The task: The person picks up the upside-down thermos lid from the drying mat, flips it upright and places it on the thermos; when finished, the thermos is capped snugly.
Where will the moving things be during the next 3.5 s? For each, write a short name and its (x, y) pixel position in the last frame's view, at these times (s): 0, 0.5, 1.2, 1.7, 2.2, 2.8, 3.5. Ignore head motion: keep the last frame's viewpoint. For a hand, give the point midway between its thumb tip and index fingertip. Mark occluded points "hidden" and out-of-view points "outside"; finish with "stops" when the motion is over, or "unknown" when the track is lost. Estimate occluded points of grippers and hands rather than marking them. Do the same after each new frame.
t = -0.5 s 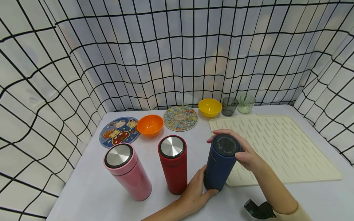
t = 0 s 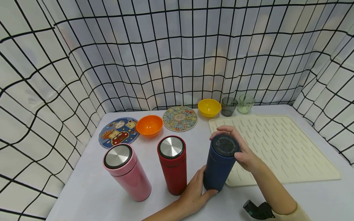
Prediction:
right hand: (217, 140) (216, 143) (214, 147) (215, 144) (215, 146) (215, 149) unknown

